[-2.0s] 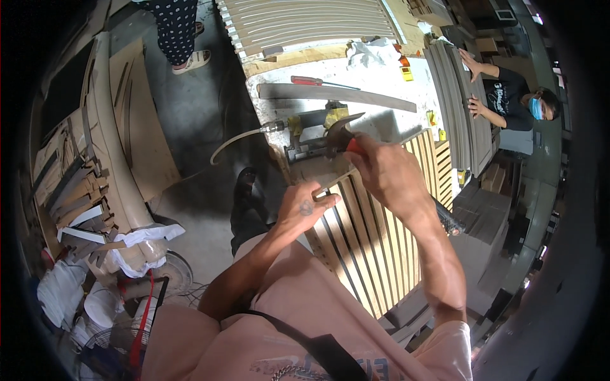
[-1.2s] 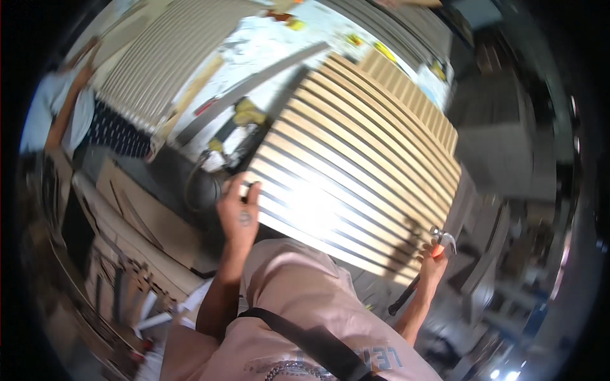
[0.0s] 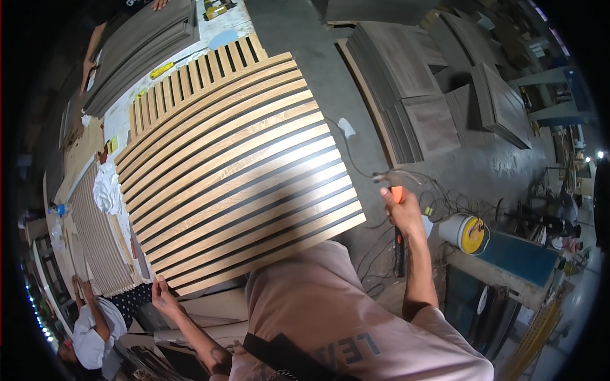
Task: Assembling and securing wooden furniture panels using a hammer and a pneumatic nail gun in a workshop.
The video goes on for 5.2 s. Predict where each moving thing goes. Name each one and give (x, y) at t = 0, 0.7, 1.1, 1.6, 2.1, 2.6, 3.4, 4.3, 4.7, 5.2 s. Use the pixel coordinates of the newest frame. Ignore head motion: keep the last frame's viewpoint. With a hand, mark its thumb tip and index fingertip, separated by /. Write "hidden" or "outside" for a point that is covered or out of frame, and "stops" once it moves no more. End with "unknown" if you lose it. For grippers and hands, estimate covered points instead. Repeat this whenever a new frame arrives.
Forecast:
claw hammer with orange and black handle: (396, 198) (371, 194) (374, 193) (363, 183) (363, 178) (220, 192) (137, 247) (319, 155) (381, 164) (368, 161)
slatted wooden panel with black back: (238, 173) (235, 172) (235, 172) (228, 174) (217, 181) (198, 186) (173, 235) (196, 180) (237, 176) (234, 176)
left hand: (160, 277)/(158, 277) (154, 266)/(158, 269) (153, 267)/(157, 272) (146, 261)/(147, 264) (145, 270)/(145, 269) (157, 260)/(156, 256) (165, 246)/(172, 253) (159, 246)/(155, 247) (149, 254)/(149, 255) (146, 252)/(147, 254)
right hand: (384, 190)/(388, 200) (353, 197)/(358, 203) (358, 195)/(353, 187) (351, 190)/(350, 194) (351, 183)/(342, 174) (208, 202)/(221, 195) (134, 244)/(136, 243) (304, 136)/(313, 148) (374, 157)/(375, 167) (361, 157)/(362, 165)

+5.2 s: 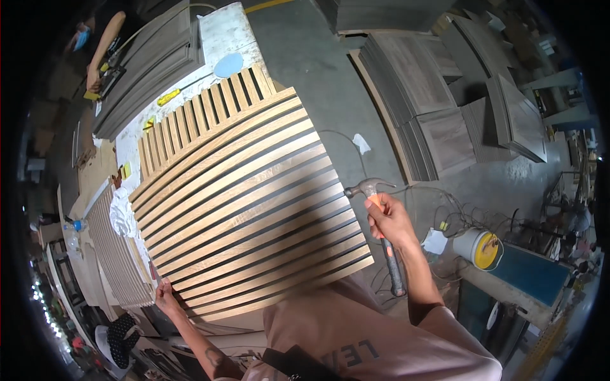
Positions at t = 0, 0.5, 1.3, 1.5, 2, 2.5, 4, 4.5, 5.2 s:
claw hammer with orange and black handle: (376, 204) (369, 199) (368, 188) (363, 187) (376, 182) (365, 183) (363, 169) (350, 163) (348, 143)
slatted wooden panel with black back: (246, 205) (243, 207) (241, 206) (241, 207) (244, 211) (243, 215) stops
left hand: (164, 279)/(165, 279) (159, 271)/(159, 271) (152, 271)/(159, 279) (150, 263)/(155, 265) (152, 266)/(153, 264) (150, 268)/(151, 268) (151, 256)/(150, 256) (146, 251)/(146, 252) (141, 240)/(142, 242)
right hand: (369, 200)/(370, 207) (363, 195)/(363, 199) (362, 184)/(362, 192) (358, 186)/(357, 192) (365, 184)/(363, 191) (360, 177)/(359, 188) (353, 166)/(352, 177) (340, 158)/(345, 171) (339, 139)/(343, 151)

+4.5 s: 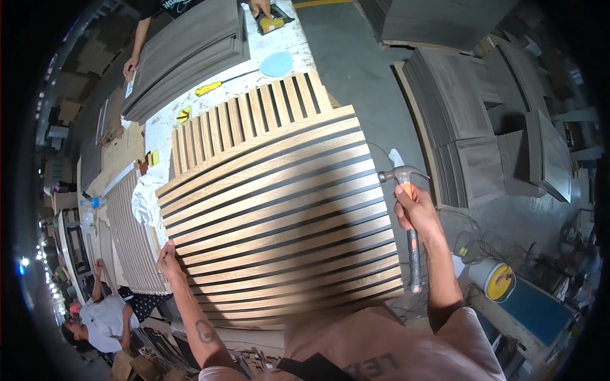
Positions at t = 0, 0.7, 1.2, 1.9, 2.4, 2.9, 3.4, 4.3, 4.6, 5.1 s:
claw hammer with orange and black handle: (406, 193) (408, 173) (419, 170) (381, 160) (376, 148) (357, 127) (155, 212) (150, 237) (157, 234) (156, 226)
slatted wooden panel with black back: (278, 224) (282, 222) (277, 221) (268, 224) (273, 222) (268, 223) (205, 251) (206, 258) (210, 257) (210, 253)
left hand: (172, 242)/(172, 242) (169, 230)/(169, 231) (170, 230)/(174, 233) (161, 230)/(163, 232) (163, 222)/(166, 228) (180, 228)/(178, 221) (190, 246)/(184, 239) (185, 231)/(196, 242) (189, 230)/(199, 241) (183, 220)/(195, 230)
right hand: (398, 187)/(399, 200) (400, 168)/(401, 180) (409, 168)/(406, 173) (370, 164)/(367, 163) (365, 146)/(365, 150) (339, 125)/(346, 131) (154, 216)/(157, 209) (148, 236)/(150, 233) (154, 230)/(158, 229) (153, 225)/(156, 220)

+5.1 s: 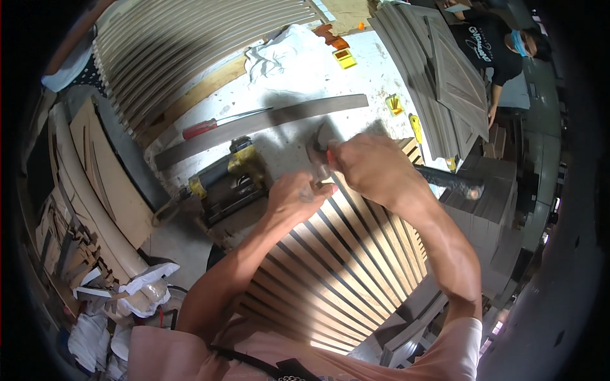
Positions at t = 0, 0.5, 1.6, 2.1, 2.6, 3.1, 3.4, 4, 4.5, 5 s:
claw hammer with orange and black handle: (333, 157) (344, 143) (425, 294) (409, 299) (408, 297) (417, 290) (415, 291) (442, 284) (369, 122) (366, 128)
slatted wooden panel with black back: (334, 262) (338, 258) (356, 265) (315, 234) (291, 217) (285, 212) (300, 229) (349, 265) (330, 266) (337, 268)
left hand: (336, 189)/(315, 199) (348, 181)/(322, 192) (348, 170)/(340, 149) (327, 137)/(311, 130) (315, 121)/(299, 114) (311, 92)/(306, 93) (326, 120)/(315, 116) (350, 166)/(342, 152) (363, 170)/(334, 178) (360, 170)/(338, 167)
right hand: (339, 157)/(341, 156) (352, 150)/(353, 147) (425, 290)/(420, 289) (412, 299)/(406, 296) (410, 296)/(405, 295) (419, 288)/(412, 290) (416, 286)/(411, 288) (442, 277)/(436, 276) (372, 130)/(377, 125) (367, 139)/(375, 134)

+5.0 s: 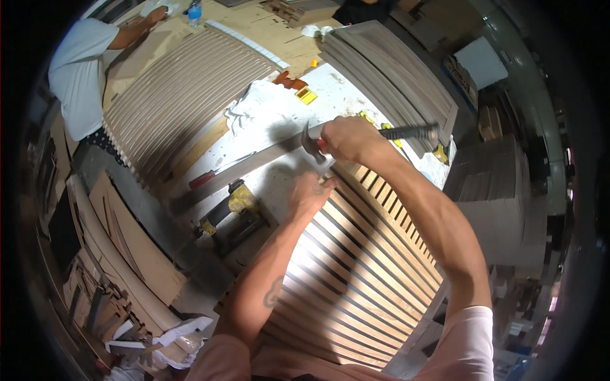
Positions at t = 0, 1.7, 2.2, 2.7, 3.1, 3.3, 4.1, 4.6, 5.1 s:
claw hammer with orange and black handle: (324, 144) (430, 299) (431, 278) (409, 201) (327, 125) (334, 136) (355, 210) (371, 199) (257, 180)
slatted wooden panel with black back: (341, 276) (366, 288) (363, 298) (357, 278) (348, 273) (350, 273) (356, 283) (367, 294) (367, 294)
left hand: (337, 183)/(320, 187) (298, 152)/(294, 154) (304, 142)/(297, 142) (330, 173)/(317, 179) (337, 177)/(317, 185) (341, 178)/(322, 183) (334, 165)/(333, 164) (306, 159)/(298, 175) (273, 166)/(267, 184)
right hand: (327, 151)/(335, 146) (434, 296)/(430, 296) (432, 277)/(428, 280) (408, 208)/(412, 204) (337, 131)/(336, 133) (336, 140)/(336, 139) (359, 221)/(361, 203) (375, 220)/(380, 198) (360, 289)/(370, 272)

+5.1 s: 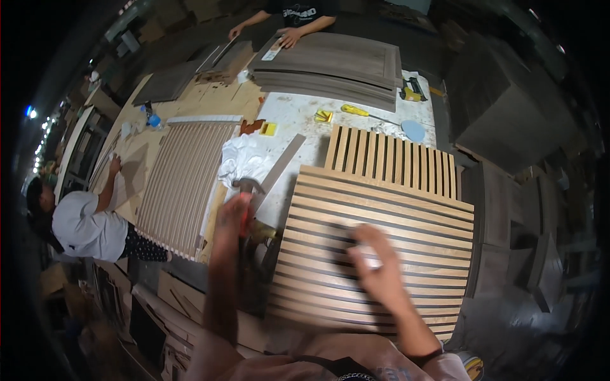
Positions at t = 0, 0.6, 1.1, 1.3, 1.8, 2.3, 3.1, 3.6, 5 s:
claw hammer with orange and black handle: (244, 211) (252, 201) stops
slatted wooden panel with black back: (376, 255) (382, 262) (392, 307) (416, 358) (461, 220) (422, 180) (404, 234) (383, 248) (379, 229)
left hand: (246, 196)/(251, 210) (273, 208)/(278, 219) (249, 266)/(255, 253) (218, 240)/(240, 232) (231, 107)/(243, 125) (253, 142)/(265, 126) (450, 130)/(432, 121) (432, 155)/(412, 141) (326, 214)/(317, 199)
right hand: (356, 253)/(357, 235) (457, 315)/(453, 320) (467, 337)/(467, 325) (515, 358)/(495, 349) (582, 273)/(559, 277) (531, 273)/(530, 247) (423, 353)/(420, 337) (400, 354)/(393, 341) (452, 305)/(449, 296)

